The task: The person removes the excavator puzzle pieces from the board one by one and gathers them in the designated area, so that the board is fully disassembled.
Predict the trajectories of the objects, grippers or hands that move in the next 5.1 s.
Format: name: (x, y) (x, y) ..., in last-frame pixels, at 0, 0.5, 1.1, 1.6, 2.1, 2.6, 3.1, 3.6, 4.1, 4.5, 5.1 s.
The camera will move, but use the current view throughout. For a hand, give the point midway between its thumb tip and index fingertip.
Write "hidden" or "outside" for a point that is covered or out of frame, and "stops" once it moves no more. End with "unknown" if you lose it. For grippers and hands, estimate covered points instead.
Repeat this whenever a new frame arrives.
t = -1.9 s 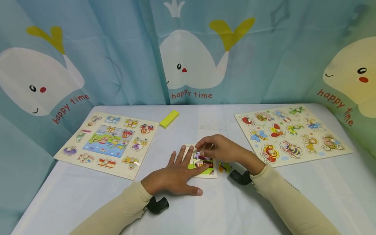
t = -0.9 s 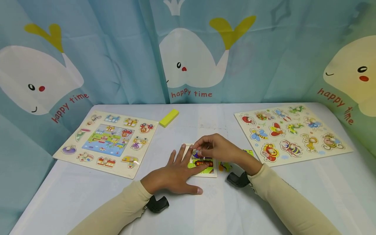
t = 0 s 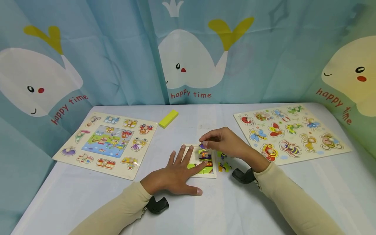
purple and red center puzzle piece: (204, 151) (219, 151) (230, 159) (238, 170) stops
right hand: (209, 143) (223, 144) (237, 155) (244, 163) (243, 161) (241, 157) (227, 154) (219, 156) (218, 159) (216, 157) (215, 159)

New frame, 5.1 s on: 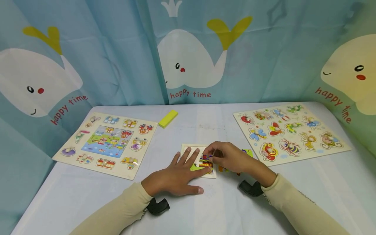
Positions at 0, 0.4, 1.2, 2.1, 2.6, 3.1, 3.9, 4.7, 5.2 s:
purple striped edge puzzle piece: (206, 160) (206, 160) (209, 156) (230, 156) (243, 160) (247, 165) stops
right hand: (215, 158) (214, 158) (217, 151) (239, 153) (251, 156) (254, 162) (254, 158) (223, 150) (204, 155)

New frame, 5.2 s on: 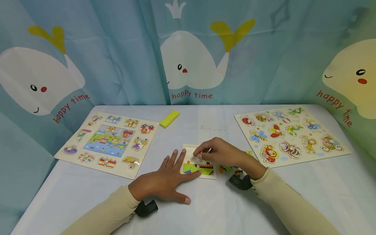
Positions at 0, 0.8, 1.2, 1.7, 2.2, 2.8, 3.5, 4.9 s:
green and blue corner puzzle piece: (189, 169) (189, 169) (188, 167) (188, 168) (189, 166) (203, 161) (219, 170) (226, 182)
right hand: (204, 156) (199, 163) (198, 160) (195, 165) (196, 162) (210, 157) (227, 166) (232, 177)

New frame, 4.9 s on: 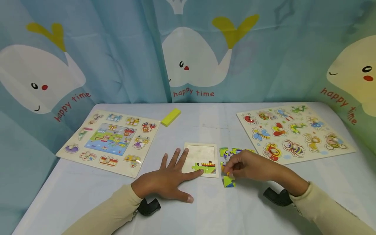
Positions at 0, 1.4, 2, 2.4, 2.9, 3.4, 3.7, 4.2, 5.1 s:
lime green edge puzzle piece: (199, 167) (199, 167) (199, 167) (200, 168) (200, 168) (199, 168) (199, 167) (199, 167) (207, 163)
right hand: (235, 176) (225, 161) (211, 159) (209, 162) (210, 162) (209, 161) (208, 161) (206, 165) (215, 158)

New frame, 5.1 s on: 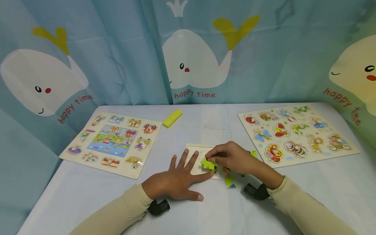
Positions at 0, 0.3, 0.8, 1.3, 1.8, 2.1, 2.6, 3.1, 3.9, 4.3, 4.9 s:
lime green edge puzzle piece: (207, 164) (218, 165) (228, 173) (241, 178) (244, 182) stops
right hand: (216, 160) (226, 161) (236, 168) (247, 173) (250, 179) (251, 180) (250, 175) (239, 166) (220, 160) (220, 160) (219, 157)

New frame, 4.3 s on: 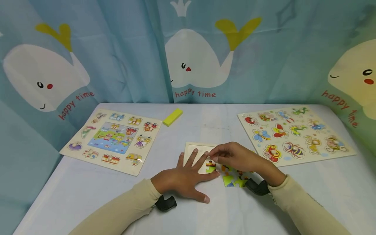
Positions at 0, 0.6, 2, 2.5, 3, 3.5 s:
green and orange corner puzzle piece: (211, 166) (211, 166) (216, 156) (228, 160) (248, 171) hidden
right hand: (219, 159) (218, 156) (221, 151) (234, 156) (253, 166) unknown

